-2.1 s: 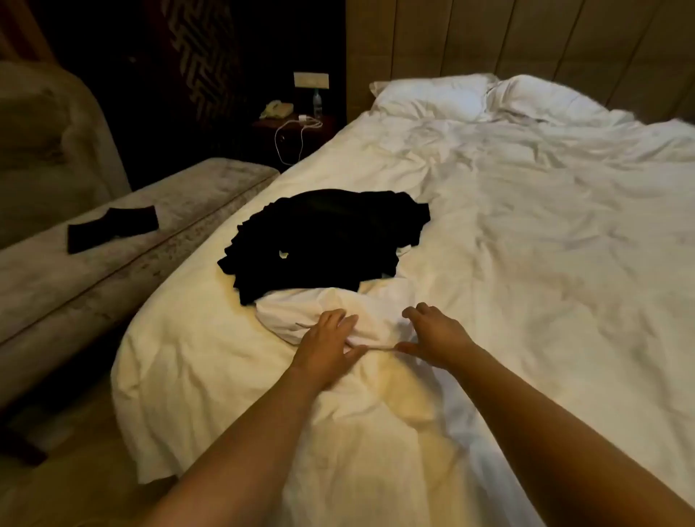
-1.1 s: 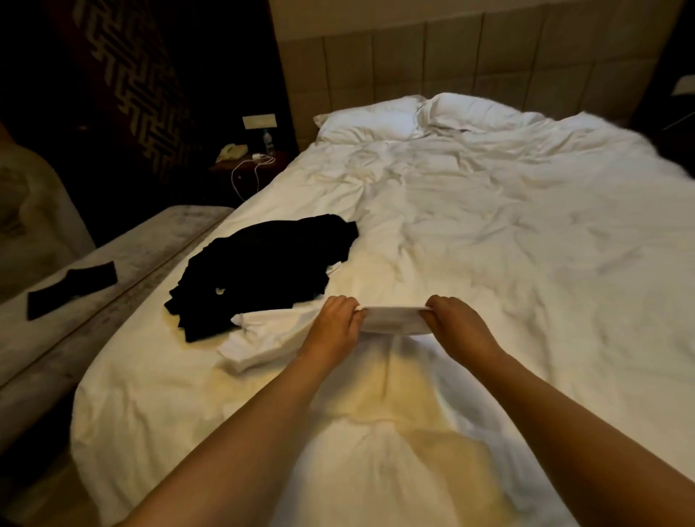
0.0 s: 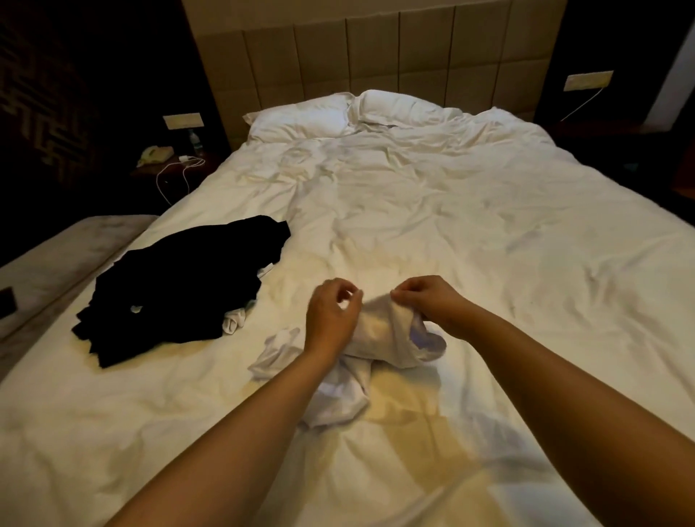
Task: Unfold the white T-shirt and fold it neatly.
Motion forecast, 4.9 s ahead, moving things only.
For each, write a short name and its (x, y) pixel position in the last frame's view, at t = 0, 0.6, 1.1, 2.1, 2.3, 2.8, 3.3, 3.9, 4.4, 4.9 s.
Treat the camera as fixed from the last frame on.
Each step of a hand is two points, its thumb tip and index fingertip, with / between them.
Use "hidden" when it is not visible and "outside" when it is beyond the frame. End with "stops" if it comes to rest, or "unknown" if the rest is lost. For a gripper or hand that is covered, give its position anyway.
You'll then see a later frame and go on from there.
white printed T-shirt: (358, 353) (352, 359) (358, 349) (354, 339) (351, 339) (329, 359) (331, 363) (323, 364) (313, 378) (317, 366)
left hand: (358, 293)/(357, 297) (369, 308)/(366, 323) (359, 280)/(368, 295) (382, 260)/(382, 264) (345, 261)/(345, 277) (266, 324)/(267, 339) (352, 285)/(345, 303) (313, 285)/(293, 302) (275, 347)/(278, 350) (302, 295)/(300, 307)
right hand: (393, 294)/(393, 301) (394, 323)/(401, 328) (427, 287)/(421, 286) (386, 241)/(379, 244) (378, 275)/(386, 255) (379, 307)/(381, 321) (351, 271)/(346, 288) (353, 300)/(353, 299) (328, 339)/(335, 341) (331, 306)/(342, 320)

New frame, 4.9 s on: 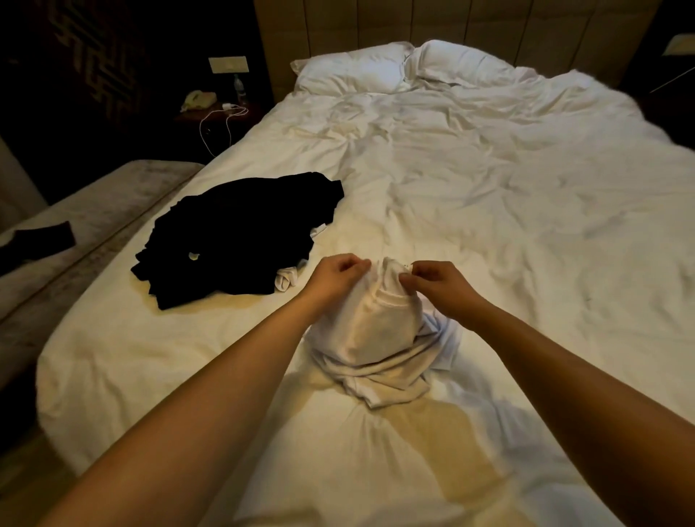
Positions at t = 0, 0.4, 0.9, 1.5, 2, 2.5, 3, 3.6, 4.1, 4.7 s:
white printed T-shirt: (380, 337) (374, 343) (365, 346) (357, 342) (365, 341) (365, 343) (365, 344) (373, 345) (387, 326) (411, 316)
left hand: (369, 261)/(367, 274) (331, 253)/(333, 267) (293, 274)/(289, 288) (253, 268)/(257, 288) (290, 260)/(293, 277) (295, 259)/(296, 276) (275, 255)/(275, 274) (309, 272)/(307, 286) (309, 245)/(311, 261) (351, 200)/(350, 221)
right hand: (401, 276)/(410, 292) (397, 296)/(408, 318) (385, 321)/(383, 318) (394, 275)/(387, 285) (393, 273)/(391, 269) (374, 311)/(375, 316) (415, 290)/(395, 290) (421, 326)/(428, 334) (469, 237)/(463, 247) (503, 244)/(502, 260)

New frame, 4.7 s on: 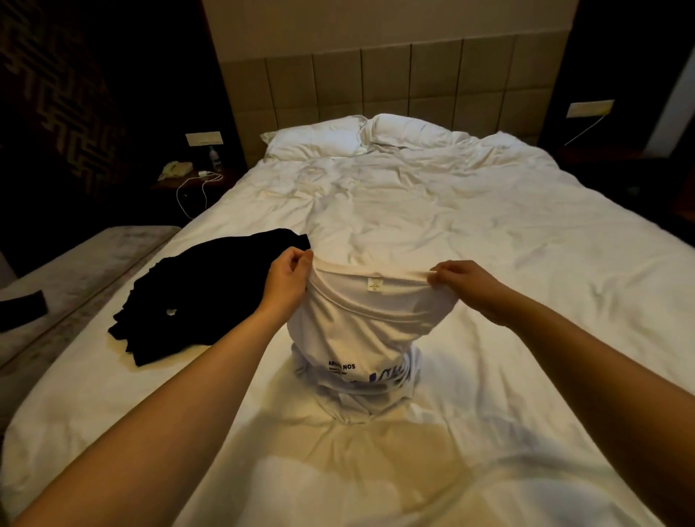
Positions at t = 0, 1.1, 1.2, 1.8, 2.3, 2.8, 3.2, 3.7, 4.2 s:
white printed T-shirt: (364, 342) (355, 337) (355, 337) (354, 335) (362, 339) (370, 310) (383, 258) (394, 301) (387, 350)
left hand: (308, 250)/(308, 267) (285, 274)/(294, 276) (280, 266)/(285, 267) (261, 258)/(273, 265) (311, 297)/(316, 288) (325, 231)/(327, 236) (321, 148)/(325, 161) (319, 177)/(305, 198) (326, 281)/(314, 295)
right hand: (430, 276)/(430, 289) (417, 270)/(422, 270) (428, 259)/(429, 262) (428, 290)/(413, 289) (438, 267)/(448, 276) (453, 213)/(446, 225) (494, 107)/(490, 124) (505, 153)/(507, 163) (450, 269)/(451, 286)

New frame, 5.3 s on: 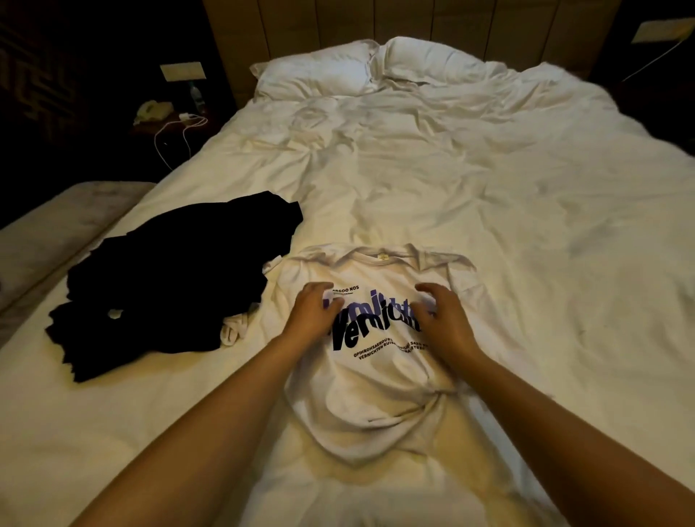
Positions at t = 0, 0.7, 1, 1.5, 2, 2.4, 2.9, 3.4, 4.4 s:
white printed T-shirt: (376, 348) (384, 348) (380, 345) (382, 354) (379, 349) (377, 340) (377, 338) (384, 367) (378, 423)
left hand: (340, 297)/(332, 284) (332, 414)/(328, 417) (291, 375)/(290, 370) (355, 427)/(336, 401) (318, 422)/(319, 440) (309, 403)/(312, 386) (311, 385)/(312, 381) (321, 396)/(317, 413) (312, 523)/outside
right hand: (414, 302)/(417, 285) (429, 399)/(421, 398) (414, 394)/(411, 396) (396, 434)/(379, 433) (431, 351)/(434, 364) (414, 362)/(417, 354) (397, 365)/(393, 362) (419, 377)/(431, 360) outside/(443, 522)

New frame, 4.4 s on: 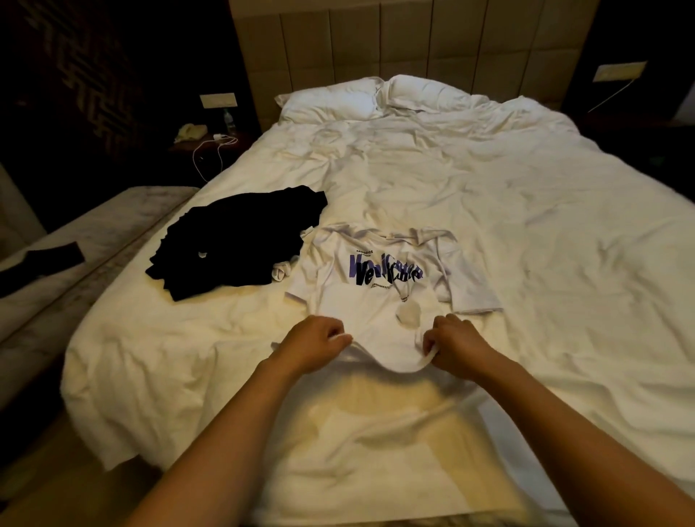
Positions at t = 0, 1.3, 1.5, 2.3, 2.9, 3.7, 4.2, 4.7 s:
white printed T-shirt: (386, 296) (386, 314) (389, 317) (397, 321) (401, 320) (402, 317) (401, 311) (400, 304)
left hand: (349, 336)/(334, 350) (412, 398)/(408, 396) (412, 402)/(406, 401) (443, 380)/(431, 389) (460, 332)/(454, 337) (465, 285)/(466, 289) (473, 264)/(474, 270) (434, 230)/(432, 238)
right hand: (428, 352)/(425, 351) (450, 353)/(450, 355) (461, 348)/(459, 354) (488, 342)/(491, 344) (500, 319)/(508, 321) (525, 283)/(524, 291) (533, 277)/(533, 280) (538, 260)/(532, 267)

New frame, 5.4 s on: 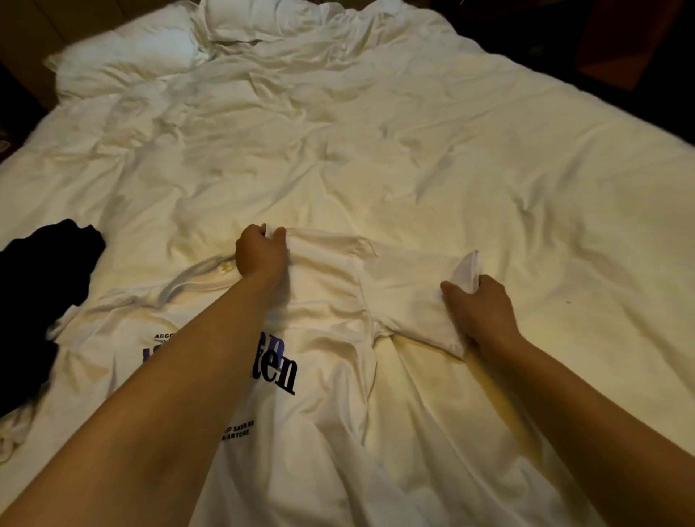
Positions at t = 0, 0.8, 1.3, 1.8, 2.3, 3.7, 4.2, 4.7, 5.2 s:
white printed T-shirt: (237, 411) (236, 416) (242, 423) (242, 425) (233, 421) (228, 435) (228, 435) (188, 430) (189, 444)
left hand: (277, 226)/(264, 231) (348, 243)/(350, 229) (469, 262)/(453, 285) (436, 226)/(434, 241) (266, 249)/(275, 257) (82, 408)/(71, 395) (25, 450)/(29, 463) outside outside
right hand: (448, 280)/(462, 282) (476, 280)/(474, 291) (472, 286)/(463, 278) (461, 285)/(466, 316) (267, 330)/(290, 325) (129, 401)/(147, 364) (77, 394)/(86, 363) (26, 403)/(29, 389) (22, 471)/(40, 446)

